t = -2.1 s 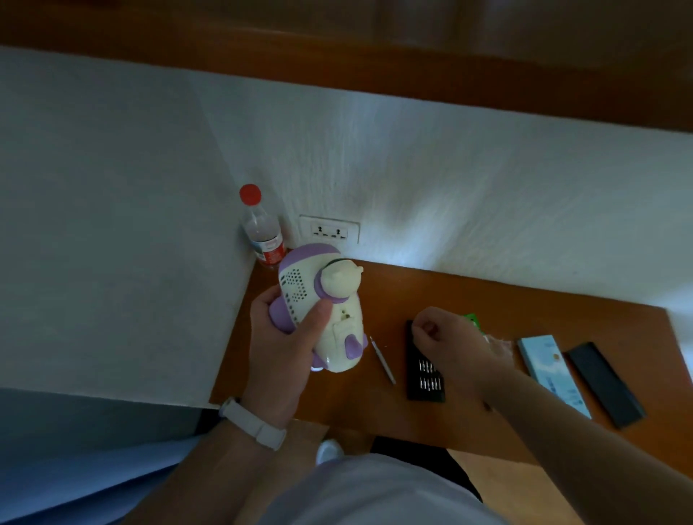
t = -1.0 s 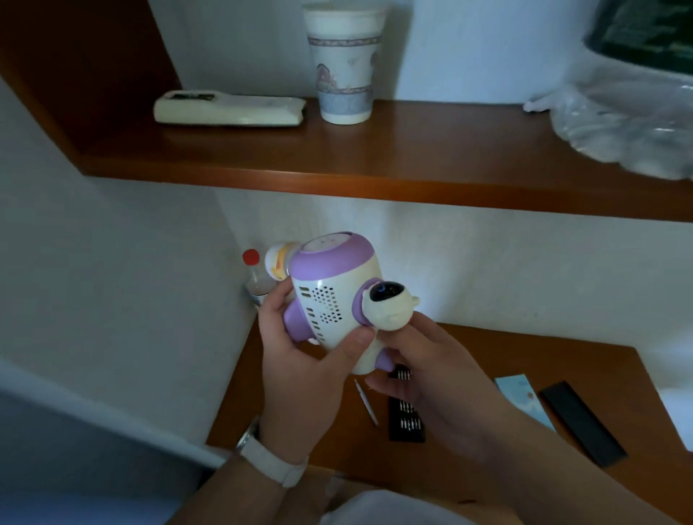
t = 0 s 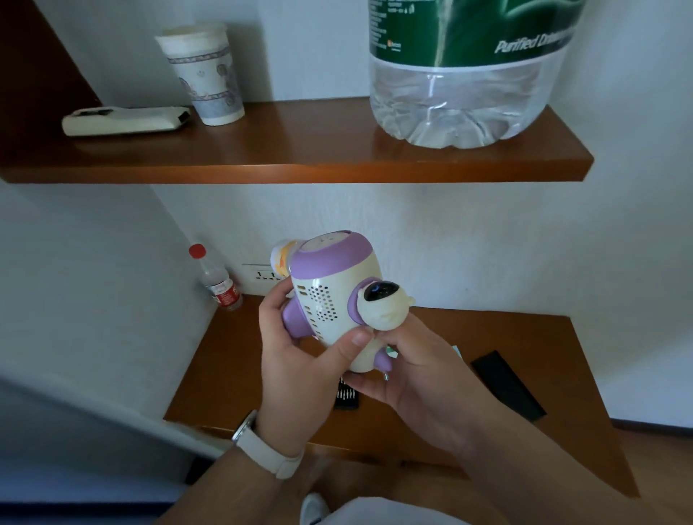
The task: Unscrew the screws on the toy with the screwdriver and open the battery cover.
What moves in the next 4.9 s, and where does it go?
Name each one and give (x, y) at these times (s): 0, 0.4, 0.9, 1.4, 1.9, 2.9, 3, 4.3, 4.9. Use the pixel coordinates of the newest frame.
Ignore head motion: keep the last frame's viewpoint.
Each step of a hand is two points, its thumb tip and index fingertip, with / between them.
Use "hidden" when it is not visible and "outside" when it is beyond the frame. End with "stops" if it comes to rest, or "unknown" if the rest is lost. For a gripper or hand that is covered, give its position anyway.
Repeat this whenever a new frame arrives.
white and purple bubble machine toy: (340, 297) (344, 304) (326, 300) (330, 305) (318, 323) (306, 341) (302, 345) hidden (301, 321)
small white battery cover with purple fin: (379, 358) (385, 369) (372, 370) (370, 378) hidden hidden hidden hidden hidden
left hand: (364, 333)/(301, 278) (370, 340)/(300, 282) (357, 346)/(281, 277) (356, 351)/(289, 280) (342, 378)/(287, 300) (329, 396)/(261, 303) (327, 400)/(259, 308) unknown
right hand: (359, 321)/(349, 302) (367, 341)/(347, 313) (351, 339)/(336, 310) (350, 354)/(333, 323) (339, 373)/(340, 321) (328, 400)/(311, 323) (326, 410)/(309, 329) unknown

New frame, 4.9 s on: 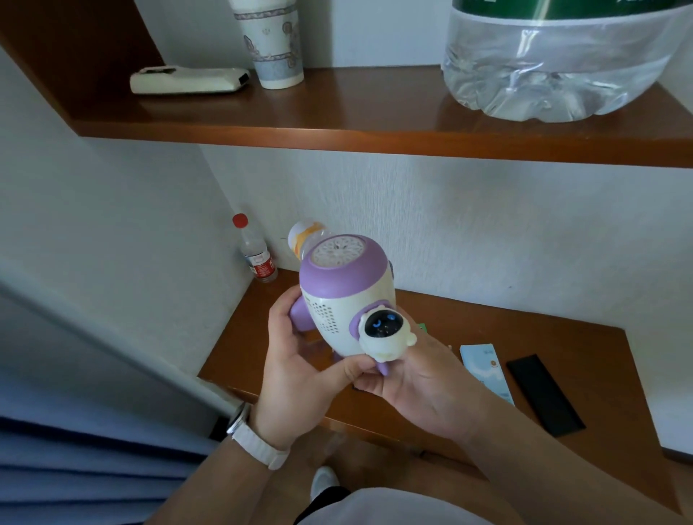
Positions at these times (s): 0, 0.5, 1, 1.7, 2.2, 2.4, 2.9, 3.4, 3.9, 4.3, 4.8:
white and purple bubble machine toy: (348, 297) (361, 301) (384, 306) (330, 312) (267, 292) (240, 284) (228, 287) (257, 292) (259, 275) (255, 275) (250, 278)
small white battery cover with purple fin: hidden hidden hidden (362, 347) (294, 321) (265, 310) (248, 309) (276, 311) (279, 303) (273, 298) (272, 300)
left hand: (373, 355)/(312, 282) (376, 357)/(323, 287) (398, 356)/(338, 288) (339, 329)/(310, 311) (276, 304)/(258, 292) (245, 294)/(236, 283) (231, 296)/(230, 286) (268, 302)/(244, 288) (270, 294)/(244, 277) (265, 294)/(241, 274) (264, 296)/(239, 280)
right hand: (368, 342)/(351, 317) (390, 348)/(349, 307) (414, 361)/(386, 327) (381, 336)/(376, 336) (290, 320)/(296, 317) (253, 317)/(268, 318) (236, 311)/(243, 316) (270, 312)/(279, 327) (262, 303)/(282, 305) (255, 301)/(276, 301) (254, 301)/(278, 304)

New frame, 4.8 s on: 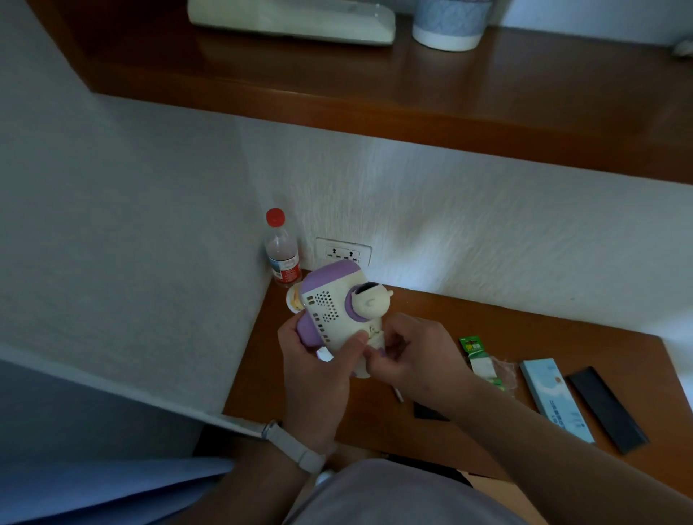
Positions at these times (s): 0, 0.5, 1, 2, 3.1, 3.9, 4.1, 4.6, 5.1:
white and purple bubble machine toy: (340, 313) (352, 302) (364, 301) (342, 339) (346, 330) (324, 344) (328, 346) (326, 352) (329, 346)
small white battery cover with purple fin: (377, 344) (387, 352) (390, 360) (375, 387) (395, 372) (414, 371) (410, 363) (397, 333) (400, 333)
bunch of green and gold batteries: hidden hidden hidden (368, 380) (372, 367) (345, 371) (348, 372) (345, 378) (349, 372)
left hand: (362, 338)/(315, 311) (382, 335)/(323, 296) (379, 348)/(330, 293) (362, 373)/(317, 337) (366, 355)/(321, 322) (337, 359)/(303, 340) (340, 360)/(306, 340) (337, 366)/(305, 348) (340, 361)/(311, 341)
right hand: (363, 352)/(386, 350) (387, 319)/(373, 310) (384, 336)/(374, 314) (375, 364)/(362, 368) (378, 357)/(380, 365) (406, 372)/(406, 357) (402, 365)/(403, 349) (396, 340)/(393, 327) (402, 340)/(398, 323)

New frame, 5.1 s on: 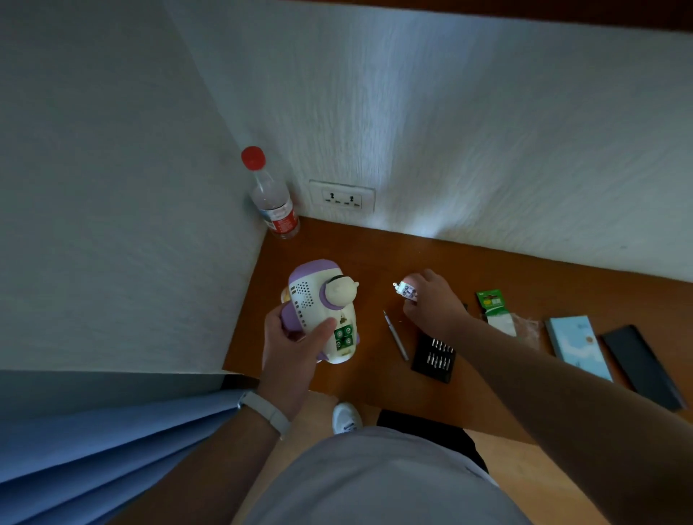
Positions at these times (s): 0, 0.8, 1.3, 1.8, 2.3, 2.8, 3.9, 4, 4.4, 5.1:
white and purple bubble machine toy: (322, 310) (333, 289) (324, 263) (297, 240) (324, 229) (342, 266) (274, 227) (273, 230) (303, 273) (333, 304)
bunch of green and gold batteries: (343, 338) (362, 349) (351, 349) (338, 351) (351, 325) hidden (350, 316) (352, 314) (372, 330) (403, 345)
left hand: (333, 326)/(302, 303) (356, 340)/(297, 286) (331, 353)/(248, 277) (315, 330)/(244, 241) (337, 310)/(276, 222) (326, 316)/(297, 227) (314, 290)/(238, 246) (307, 291)/(244, 245) (310, 285)/(304, 263) (331, 313)/(322, 296)
right hand: (408, 297)/(405, 278) (377, 319)/(348, 319) (340, 296)/(312, 279) (323, 288)/(297, 286) (339, 262)/(311, 260) (360, 246)/(328, 274) (334, 303)/(327, 293) (340, 299)/(333, 290) (365, 320)/(363, 312) (396, 338)/(396, 332)

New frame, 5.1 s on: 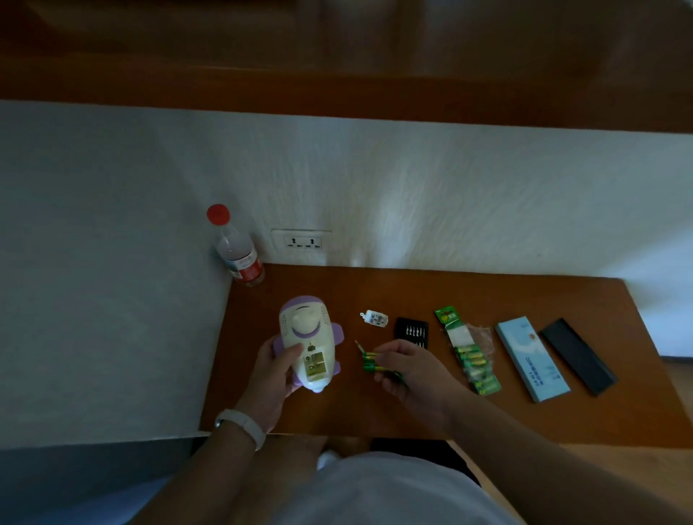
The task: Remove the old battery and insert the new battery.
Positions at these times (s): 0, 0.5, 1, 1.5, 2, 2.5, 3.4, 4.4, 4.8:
bunch of green and gold batteries: (379, 365) (372, 373) (384, 387) (476, 368) (622, 381) (655, 384) (669, 364) (662, 373) (668, 389)
light blue cardboard box: (533, 358) (533, 358) (533, 358) (533, 358) (533, 358) (529, 358) (599, 349) (627, 388) (640, 388)
left hand: (308, 347)/(296, 334) (296, 345)/(282, 335) (292, 349)/(284, 342) (404, 352)/(406, 345) (549, 361)/(543, 354) (559, 357)/(505, 339) (627, 369)/(584, 312) (658, 420)/(662, 347) (670, 417)/(677, 339)
right hand: (372, 359)/(371, 355) (365, 367)/(363, 362) (377, 382)/(376, 376) (464, 362)/(471, 357) (617, 373)/(610, 372) (653, 379)/(646, 374) (665, 359)/(659, 351) (639, 358)/(647, 354) (631, 360)/(624, 361)

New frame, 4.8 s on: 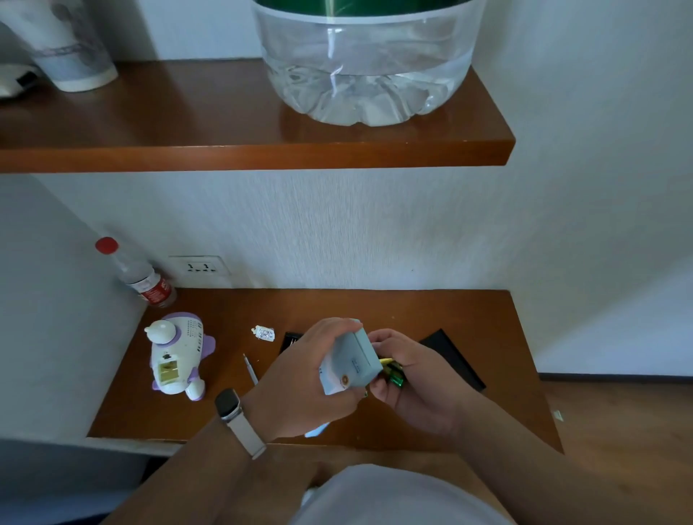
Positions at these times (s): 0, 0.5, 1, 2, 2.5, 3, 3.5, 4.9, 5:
bunch of green and gold batteries: (392, 371) (386, 372) (391, 347) (416, 352) (411, 358) (416, 372) (398, 345) (389, 336) (397, 343)
light blue cardboard box: (346, 368) (348, 376) (365, 379) (393, 390) (393, 397) (379, 387) (350, 389) (360, 411) (360, 411)
left hand: (366, 391)/(365, 324) (363, 328)/(336, 312) (326, 309)/(345, 318) (335, 318)/(366, 313) (368, 350)/(365, 331) (343, 306)/(374, 306) (359, 342)/(370, 335) (359, 336)/(368, 349) (363, 336)/(366, 348)
right hand: (368, 348)/(356, 349) (363, 345)/(359, 356) (366, 355)/(364, 360) (389, 365)/(391, 369) (388, 372)/(385, 372) (392, 345)/(391, 361) (386, 343)/(381, 346) (381, 343)/(382, 336) (376, 350)/(378, 348)

